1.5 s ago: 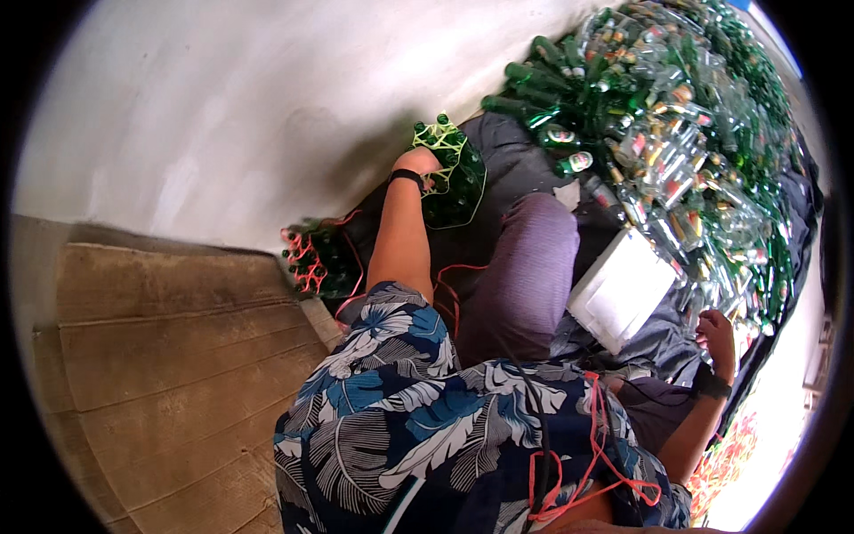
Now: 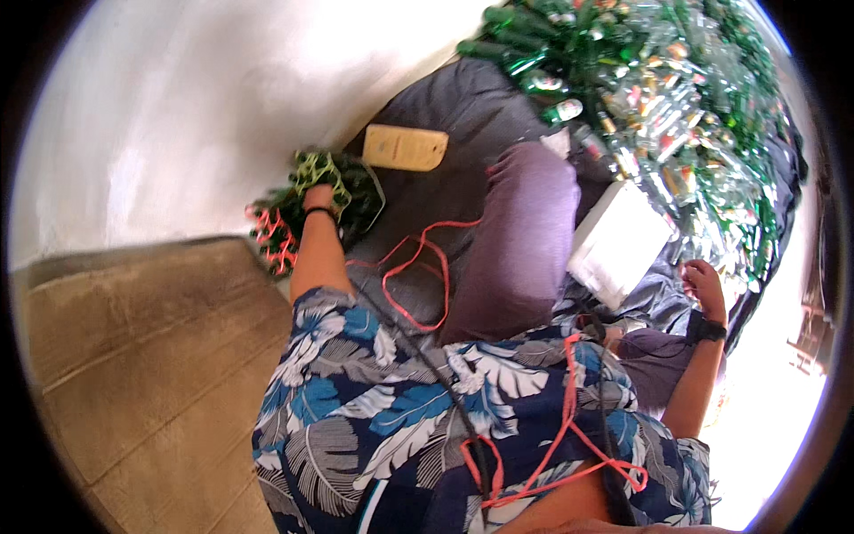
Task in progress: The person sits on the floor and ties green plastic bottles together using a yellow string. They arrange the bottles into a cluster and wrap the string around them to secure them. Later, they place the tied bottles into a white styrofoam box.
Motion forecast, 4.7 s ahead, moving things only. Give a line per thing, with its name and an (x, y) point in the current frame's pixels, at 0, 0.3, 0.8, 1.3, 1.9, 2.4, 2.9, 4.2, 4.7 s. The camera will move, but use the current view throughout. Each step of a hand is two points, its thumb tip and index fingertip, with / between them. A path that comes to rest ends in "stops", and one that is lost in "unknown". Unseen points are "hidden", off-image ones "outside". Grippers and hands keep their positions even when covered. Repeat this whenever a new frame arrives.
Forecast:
bundle of green bottles tied with yellow string: (339, 194) (360, 189) (351, 175) stops
clear glass bottle: (682, 202) (682, 202) (682, 202) (682, 202) (678, 193) (679, 146) hidden (657, 275) (648, 258)
left hand: (325, 195)/(322, 199) (341, 162)/(331, 164) outside (716, 89)/(716, 88) (695, 59)/(694, 58) (696, 64)/(694, 61) (717, 100)/(716, 101) (667, 263)/(657, 258) (643, 258)/(639, 251)
right hand: (689, 270)/(685, 267) (698, 265)/(692, 263) (690, 270)/(686, 267) (681, 277)/(678, 273) (666, 183)/(663, 183) (645, 148)/(658, 153) (644, 148)/(651, 147) (611, 298)/(623, 283) (574, 290)/(575, 291)

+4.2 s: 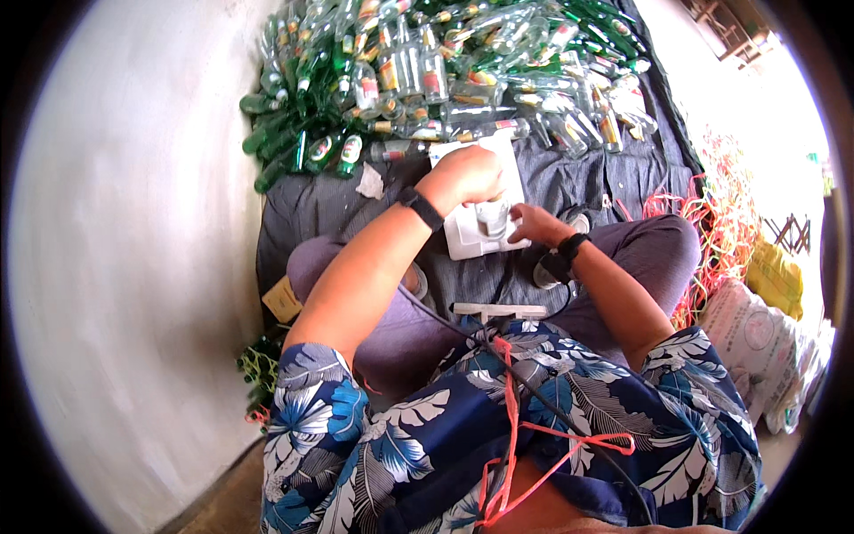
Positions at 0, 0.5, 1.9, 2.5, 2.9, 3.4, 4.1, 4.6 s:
clear glass bottle: (491, 214) (478, 203) (483, 191) (473, 203) (478, 211) (485, 220) stops
clear glass bottle: (496, 131) (496, 131) (483, 133) (508, 123) (547, 88) (563, 142) (531, 140) (517, 139)
left hand: (496, 187)/(485, 193) (480, 202)/(475, 200) (494, 230)/(495, 227) (493, 230)/(488, 232) (491, 211)/(486, 208) (489, 219)/(483, 206) (522, 151)/(512, 118) (523, 132)/(505, 118)
right hand: (511, 242)/(510, 219) (489, 261)/(491, 259) (505, 137)/(500, 129) (528, 147)/(532, 129) (543, 111)/(551, 100) (533, 165)/(546, 142) (515, 174)/(533, 133) (506, 170)/(521, 129)

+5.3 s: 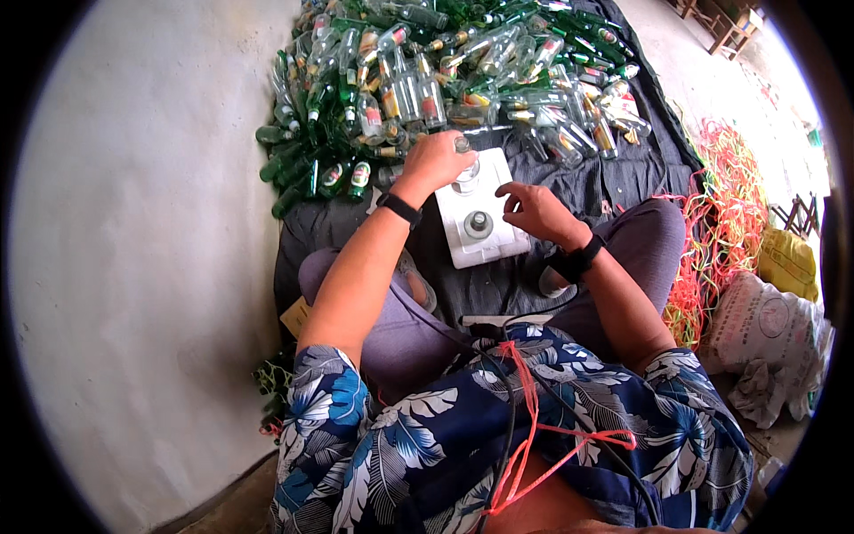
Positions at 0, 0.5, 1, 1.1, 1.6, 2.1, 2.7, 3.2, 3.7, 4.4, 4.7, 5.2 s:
clear glass bottle: (464, 163) (467, 179) (475, 182) (474, 182) (477, 201) (479, 205) stops
left hand: (473, 156)/(462, 148) (480, 169)/(467, 164) (483, 177)/(474, 172) (484, 179)/(474, 175) (487, 191)/(480, 190) (489, 200)/(484, 195) (485, 209)/(483, 198) (461, 180)/(462, 158) (463, 174)/(462, 153) (457, 168)/(455, 148) (458, 159)/(455, 140) (456, 151)/(453, 135)
right hand: (509, 215)/(500, 196) (482, 225)/(481, 214) (491, 237)/(491, 225) (492, 236)/(493, 224) (494, 239)/(494, 224) (494, 241)/(493, 222) (496, 244)/(495, 223) (520, 220)/(520, 205) (526, 159)/(525, 161) (524, 91)/(529, 98) (526, 72)/(526, 78) (527, 59)/(524, 66)

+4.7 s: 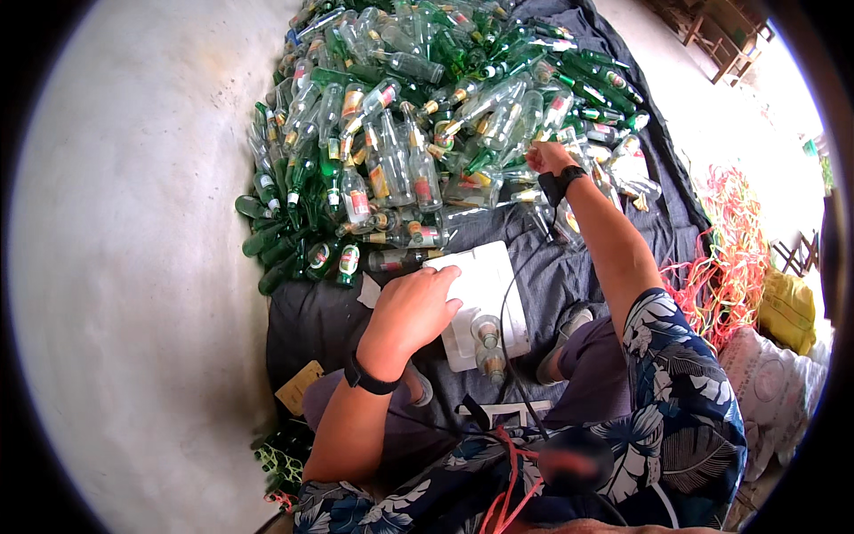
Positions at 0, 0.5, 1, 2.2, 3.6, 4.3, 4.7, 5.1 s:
clear glass bottle: (526, 123) (532, 111) (537, 121) (506, 273) (468, 299) (477, 298) stops
left hand: (455, 303)/(452, 275) (452, 287)/(449, 263) (450, 287)/(445, 265) (441, 283)/(439, 262) (446, 283)/(444, 260) (381, 242)/(380, 233) (382, 222)/(385, 226) (411, 223)/(412, 227)
right hand: (529, 140)/(529, 147) (529, 121)/(525, 127) (557, 110)/(558, 117) (513, 257)/(522, 248) (479, 290)/(487, 273) (502, 286)/(495, 257) (524, 277)/(520, 252) (524, 287)/(524, 271)

